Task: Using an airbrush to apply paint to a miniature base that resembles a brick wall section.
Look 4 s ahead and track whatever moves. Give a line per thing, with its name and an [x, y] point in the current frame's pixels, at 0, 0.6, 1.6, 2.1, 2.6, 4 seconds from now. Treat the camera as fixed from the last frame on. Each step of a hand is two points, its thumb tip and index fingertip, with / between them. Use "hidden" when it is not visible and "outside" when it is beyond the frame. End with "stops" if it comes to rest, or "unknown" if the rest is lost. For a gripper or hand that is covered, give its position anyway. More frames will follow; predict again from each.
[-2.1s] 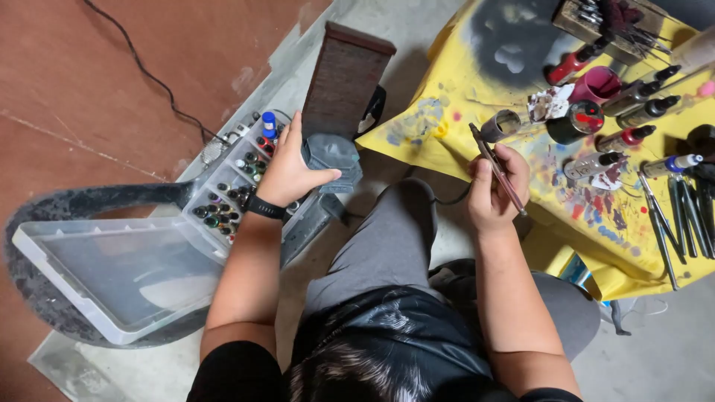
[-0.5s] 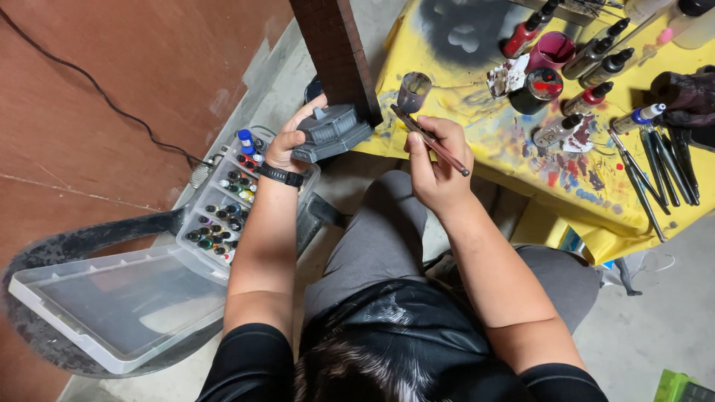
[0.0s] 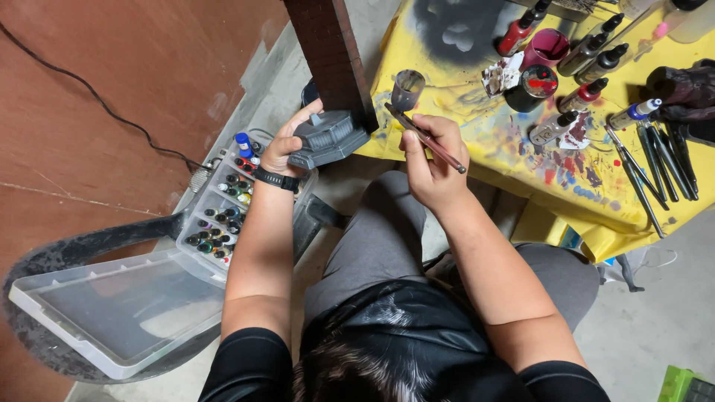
miniature brick wall with gray base: [335, 80] [332, 82] [334, 90] [332, 91] [334, 92] [336, 97]
red-handled airbrush with paint cup: [420, 134] [424, 136] [417, 127] [420, 115] [420, 99] [418, 78]
left hand: [304, 147]/[321, 102] [300, 152]/[321, 103] [304, 158]/[321, 113] [306, 160]/[323, 113] [307, 162]/[324, 114] [302, 159]/[324, 119]
right hand: [410, 132]/[415, 122] [413, 134]/[419, 123] [407, 126]/[412, 116] [410, 110]/[416, 99] [411, 96]/[417, 83] [406, 79]/[415, 68]

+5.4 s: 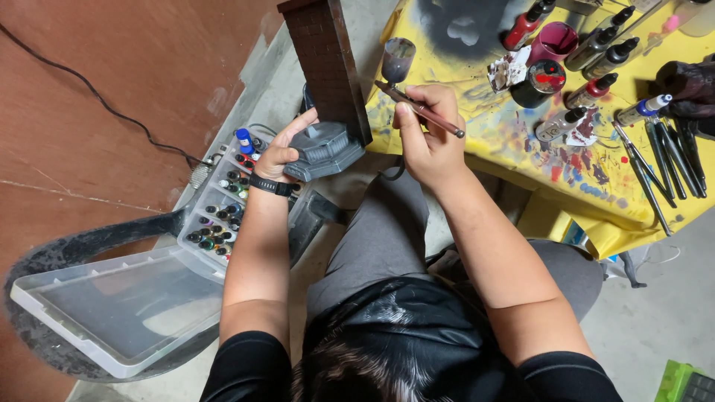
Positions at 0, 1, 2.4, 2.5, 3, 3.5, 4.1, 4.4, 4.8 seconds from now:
miniature brick wall with gray base: [328, 89] [319, 84] [336, 105] [335, 105] [338, 107] [339, 107] [327, 96] [307, 79] [366, 34]
red-handled airbrush with paint cup: [414, 106] [410, 129] [430, 79] [427, 89] [442, 70] [437, 69] [457, 85] [472, 107] [506, 146]
left hand: [301, 159]/[319, 108] [291, 152]/[307, 106] [301, 165]/[322, 125] [301, 164]/[320, 125] [303, 166]/[322, 126] [305, 167]/[323, 127] [320, 158]/[301, 112] [325, 146]/[275, 100] [389, 112]/[327, 53]
right hand: [404, 103]/[409, 92] [399, 128]/[404, 118] [417, 79]/[427, 69] [415, 90]/[424, 81] [430, 69]/[440, 59] [426, 69]/[435, 58] [447, 82]/[459, 59] [464, 103]/[475, 82] [495, 140]/[512, 122]

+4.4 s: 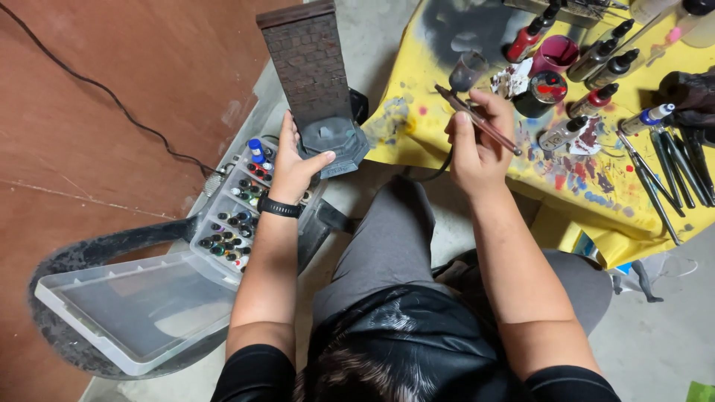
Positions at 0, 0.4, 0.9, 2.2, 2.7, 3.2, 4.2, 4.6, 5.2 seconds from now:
miniature brick wall with gray base: [316, 92] [372, 49] [404, 48] [390, 52] [387, 49] [382, 47] [432, 39] [440, 38] [441, 39]
red-handled airbrush with paint cup: [473, 116] [508, 153] [522, 174] [526, 183] [526, 184] [522, 184] [531, 175] stops
left hand: [333, 155]/[286, 111] [394, 122]/[335, 67] [420, 119]/[362, 61] [389, 117]/[382, 60] [386, 108]/[387, 71] [364, 89]/[364, 70] [398, 29]/[391, 37] [415, 26]/[399, 30] [421, 99]/[383, 14]
right hand: [465, 112]/[475, 92] [497, 148]/[513, 130] [515, 170]/[528, 155] [519, 178]/[531, 165] [518, 178]/[530, 165] [513, 179]/[524, 165] [521, 172]/[533, 157] stops

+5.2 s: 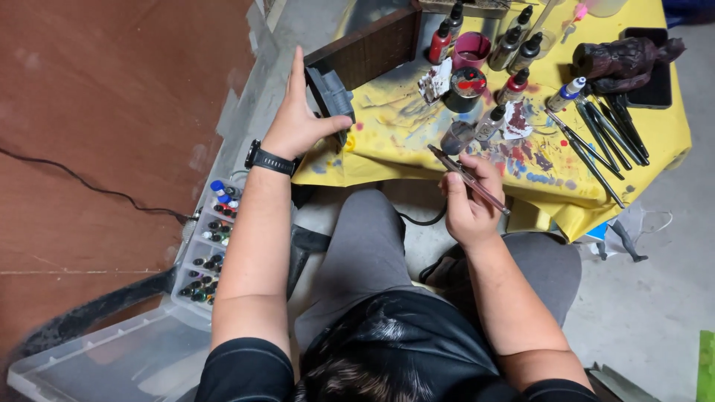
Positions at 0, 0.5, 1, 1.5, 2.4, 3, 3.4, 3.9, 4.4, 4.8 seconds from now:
miniature brick wall with gray base: [355, 61] [349, 62] [332, 60] [247, 117] [244, 136] [249, 136] stops
red-handled airbrush with paint cup: [465, 176] [464, 178] [461, 176] [356, 154] [296, 153] [293, 163] [312, 138] [314, 139] [327, 123] [325, 129]
left hand: [351, 120]/[296, 49] [335, 99]/[291, 59] [318, 101]/[277, 61] [280, 169]/[200, 139] [282, 183]/[211, 153] [286, 183]/[216, 151] [286, 184]/[215, 152] stops
right hand: [454, 176]/[464, 161] [454, 177]/[463, 162] [451, 175]/[460, 159] [347, 157]/[350, 137] [283, 156]/[286, 144] [281, 167]/[284, 155] [298, 139]/[303, 129] [303, 139]/[303, 128] [317, 123]/[321, 115] [315, 132]/[319, 122]

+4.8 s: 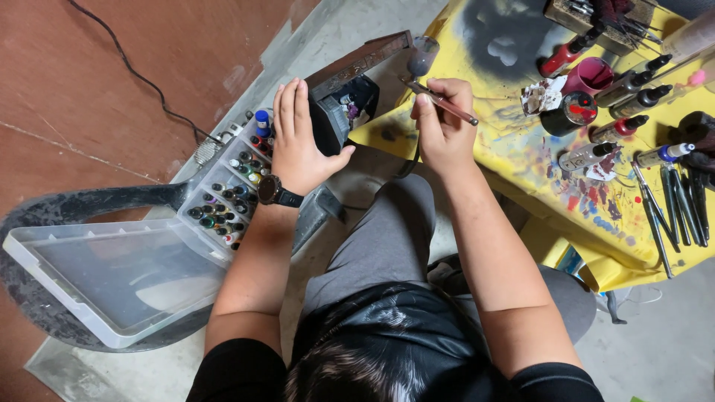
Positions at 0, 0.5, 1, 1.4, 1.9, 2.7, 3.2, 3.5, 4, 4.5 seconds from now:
red-handled airbrush with paint cup: [436, 99] [458, 83] [456, 85] [434, 105] [406, 124] [469, 77] [470, 76] [469, 78] [459, 90] [449, 97]
right hand: [424, 98]/[433, 89] [449, 81]/[458, 75] [448, 83]/[456, 77] [424, 100]/[429, 91] [395, 121]/[399, 111] [459, 76]/[467, 67] [460, 73]/[468, 65] [460, 78]/[469, 69] [448, 88]/[457, 80] [438, 96]/[447, 87]

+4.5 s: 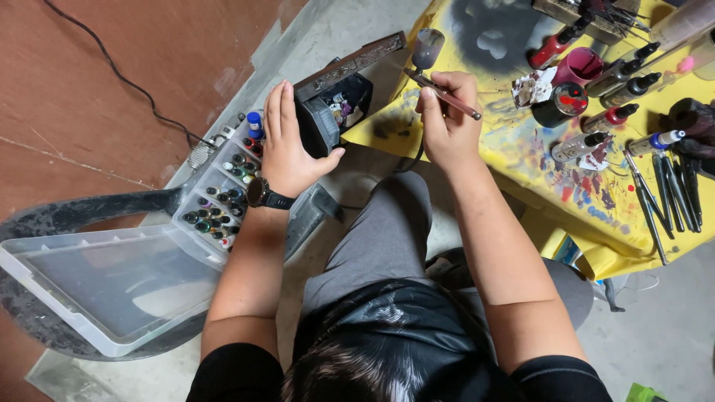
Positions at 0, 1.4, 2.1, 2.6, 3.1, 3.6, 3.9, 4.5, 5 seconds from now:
red-handled airbrush with paint cup: [439, 92] [431, 103] [442, 85] [427, 89] [429, 86] [428, 90] [430, 92] [424, 93] [425, 98]
left hand: [340, 150]/[288, 86] [323, 131]/[283, 94] [323, 132]/[294, 107] [324, 131]/[283, 114] [323, 132]/[287, 107] [317, 131]/[278, 112] [312, 130]/[286, 105] [314, 130]/[277, 118] [314, 131]/[283, 112]
right hand: [428, 91]/[436, 82] [418, 97]/[422, 79] [431, 83]/[436, 66] [418, 88]/[424, 77] [420, 85]/[428, 76] [420, 89]/[427, 79] [421, 90]/[428, 84] [415, 92]/[421, 85] [417, 97]/[424, 90]

